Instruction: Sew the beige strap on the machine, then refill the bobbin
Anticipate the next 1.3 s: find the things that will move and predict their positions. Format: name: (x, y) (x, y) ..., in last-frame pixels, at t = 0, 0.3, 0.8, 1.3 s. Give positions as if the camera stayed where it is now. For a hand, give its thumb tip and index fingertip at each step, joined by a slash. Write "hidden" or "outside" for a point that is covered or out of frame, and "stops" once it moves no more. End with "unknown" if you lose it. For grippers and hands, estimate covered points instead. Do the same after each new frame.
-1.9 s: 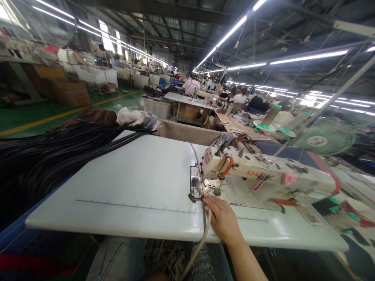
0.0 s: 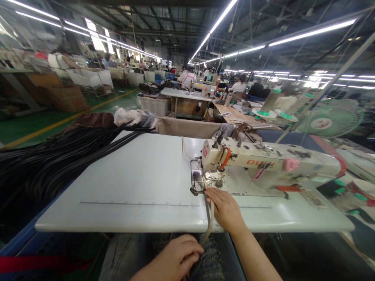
beige strap: (212, 215) (211, 217) (179, 201) (183, 201)
left hand: (195, 259)/(204, 252) (191, 238)/(196, 212) (119, 208)/(104, 192) (144, 257)/(156, 248)
right hand: (210, 198)/(204, 192) (210, 198)/(204, 192) (185, 243)/(174, 236) (228, 203)/(226, 206)

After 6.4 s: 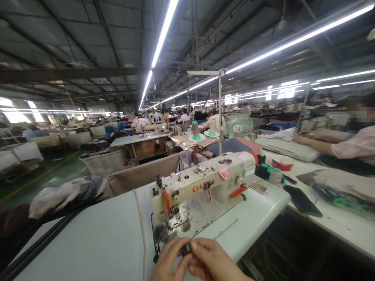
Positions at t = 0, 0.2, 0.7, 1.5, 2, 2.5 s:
metal bobbin case: (185, 249) (183, 235) (177, 241) (170, 237) (171, 240) (175, 247)
gray metal bobbin: hidden hidden (181, 240) (190, 232) (186, 237) hidden
left hand: (186, 251)/(186, 239) (183, 240)/(186, 228) (180, 244)/(178, 225) (168, 239)/(171, 227) (169, 243)/(170, 230) (173, 248)/(175, 238)
right hand: (192, 239)/(187, 249) (186, 231)/(185, 235) (182, 240)/(179, 234) (192, 223)/(186, 232) (187, 229)/(183, 231) (200, 193)/(198, 199)

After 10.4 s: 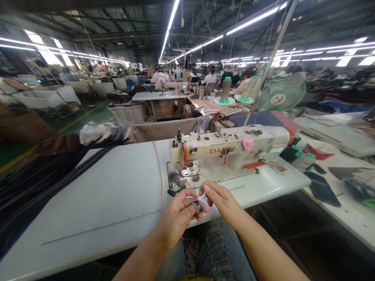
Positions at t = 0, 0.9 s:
gray metal bobbin: (197, 206) (183, 239)
left hand: (197, 203)/(195, 197) (172, 248)/(189, 234)
right hand: (203, 185)/(202, 197) (205, 191)/(210, 188)

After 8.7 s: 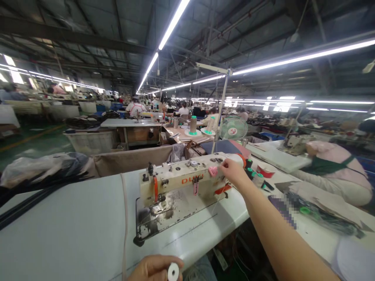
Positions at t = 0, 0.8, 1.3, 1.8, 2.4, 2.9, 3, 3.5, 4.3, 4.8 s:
silver-white bobbin: hidden hidden (164, 245) (167, 238) (175, 227) (172, 225) (173, 218) (168, 227) (175, 233) (174, 233)
right hand: (221, 166)/(221, 168) (198, 160)/(196, 160) (195, 161)/(193, 161) (198, 160)/(196, 160) (196, 158)/(194, 159) (198, 161)/(195, 161) (196, 160)/(194, 161) (200, 161)/(201, 162) (194, 159)/(192, 158) (196, 159)/(196, 158)

